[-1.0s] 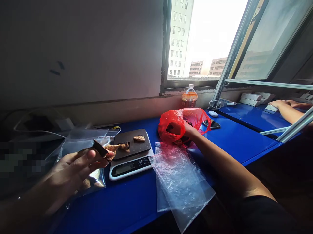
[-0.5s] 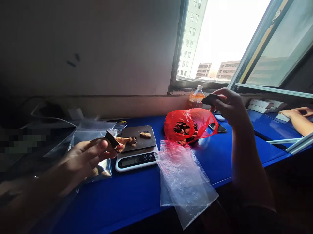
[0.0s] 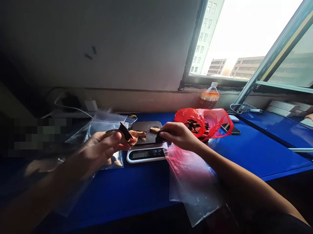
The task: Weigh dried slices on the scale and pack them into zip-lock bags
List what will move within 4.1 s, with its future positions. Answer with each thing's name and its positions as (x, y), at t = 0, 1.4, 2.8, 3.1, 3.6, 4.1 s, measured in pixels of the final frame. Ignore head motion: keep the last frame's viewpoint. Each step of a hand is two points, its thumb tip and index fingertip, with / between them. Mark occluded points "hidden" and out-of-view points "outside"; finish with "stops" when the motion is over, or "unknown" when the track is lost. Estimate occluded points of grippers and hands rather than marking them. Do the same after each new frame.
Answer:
bunch of dried peel slices: (127, 135) (134, 140) (95, 114) (102, 118) (111, 122) (134, 143)
broad dark-backed dried slice: (160, 137) (152, 140) (151, 134) stops
left hand: (123, 132)/(134, 140) (129, 139)/(138, 142) (89, 111)/(103, 117) (95, 117)/(107, 122) (105, 120)/(108, 130) (129, 142)/(138, 146)
right hand: (159, 135)/(160, 138) (162, 144)/(153, 145) outside outside outside (168, 229)/outside

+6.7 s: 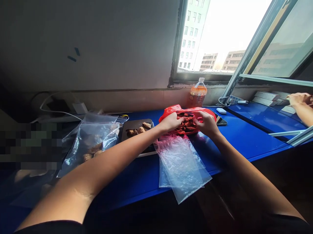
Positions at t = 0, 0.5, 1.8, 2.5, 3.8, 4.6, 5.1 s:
broad dark-backed dried slice: (141, 130) (141, 130) (141, 130) (141, 130) (143, 137) (139, 143) (136, 149)
clear zip-lock bag: (182, 167) (182, 167) (165, 170) (112, 186) (111, 217) (112, 212) (107, 210)
left hand: (186, 119)/(184, 119) (149, 155)/(155, 142) (127, 151)/(136, 142) (123, 157)/(126, 164) (117, 189)/(113, 198) (119, 168)/(118, 175) (113, 168)/(113, 177)
right hand: (194, 118)/(191, 114) (175, 149)/(167, 147) (164, 137)/(161, 141) (143, 164)/(143, 171) (144, 143)/(144, 140) (138, 136)/(137, 137) (135, 142)/(137, 144)

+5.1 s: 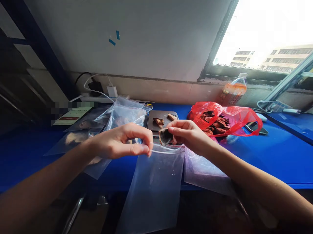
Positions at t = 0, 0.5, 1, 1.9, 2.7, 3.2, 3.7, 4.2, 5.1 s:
curled brown dried slice: (158, 122) (158, 122) (158, 122) (165, 121) (144, 192) (147, 193) (148, 192) (144, 181) (147, 160)
small oblong dried slice: (172, 117) (172, 117) (172, 117) (172, 117) (172, 117) (171, 119) (165, 130) (165, 139) (167, 156)
broad dark-backed dried slice: (166, 136) (164, 152) (154, 215) (156, 211) (158, 203) (163, 206) (163, 206) (154, 196) (158, 172)
clear zip-lock bag: (153, 190) (145, 181) (145, 186) (145, 184) (150, 177) (152, 178) (153, 179) (150, 169) (155, 145)
left hand: (147, 149)/(147, 158) (146, 138)/(144, 146) (146, 140)/(146, 148) (145, 139)/(143, 147) (149, 138)/(148, 145) (151, 139)/(149, 145) (152, 135)/(150, 140) (150, 129)/(147, 135) (145, 114)/(149, 111)
right hand: (167, 129)/(167, 132) (165, 135)/(162, 143) (165, 127)/(160, 122) (165, 128)/(165, 125) (174, 120)/(171, 117) (171, 119)/(168, 117) (168, 132)/(169, 126) (167, 132)/(163, 133) (182, 123)/(178, 114)

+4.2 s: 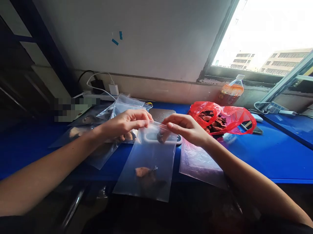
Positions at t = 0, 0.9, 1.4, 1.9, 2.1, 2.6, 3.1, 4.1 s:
curled brown dried slice: (143, 172) (145, 154) (148, 168) (161, 194) (159, 193) (162, 200) (164, 189) hidden
small oblong dried slice: (163, 135) (164, 151) (169, 160) (182, 185) (180, 186) (184, 190) (181, 170) hidden
broad dark-backed dried slice: (152, 185) (156, 164) (161, 175) (174, 204) (171, 204) (176, 209) (178, 191) hidden
clear zip-lock bag: (148, 162) (152, 143) (157, 153) (168, 181) (164, 182) (169, 186) (168, 178) (113, 104)
left hand: (149, 125)/(146, 131) (145, 111)/(148, 108) (144, 118)/(150, 110) (156, 140)/(164, 137) (157, 139)/(160, 133) (155, 145)/(154, 150) (147, 138)/(142, 147) (91, 85)/(91, 86)
right hand: (165, 127)/(162, 129) (179, 120)/(176, 111) (179, 124)/(174, 120) (159, 141)/(164, 145) (163, 141)/(167, 148) (164, 146)/(170, 152) (167, 136)/(172, 140) (179, 118)/(177, 121)

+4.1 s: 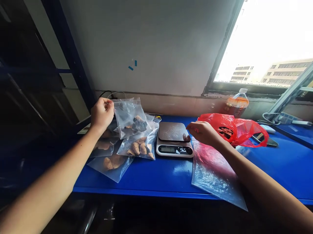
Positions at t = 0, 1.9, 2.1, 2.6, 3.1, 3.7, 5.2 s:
red plastic bag of dried slices: (231, 131) (222, 127) (222, 129) (227, 130) stops
pair of dark and tan dried slices: hidden hidden hidden hidden hidden (187, 118) (180, 133)
left hand: (113, 102)/(112, 103) (147, 132)/(147, 124) (146, 133)/(147, 124) (145, 133)/(145, 124) (145, 133)/(145, 124) (146, 133)/(147, 124) (150, 138)/(150, 127)
right hand: (190, 129)/(187, 132) (212, 123)/(209, 116) (226, 120)/(231, 126) unknown

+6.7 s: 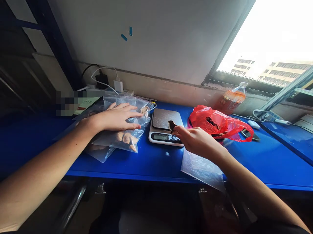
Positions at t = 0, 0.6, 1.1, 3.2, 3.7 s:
right hand: (181, 136)/(174, 130) (183, 136)/(178, 135) (183, 137)/(178, 135) (227, 108)/(226, 107) (199, 110)/(197, 103)

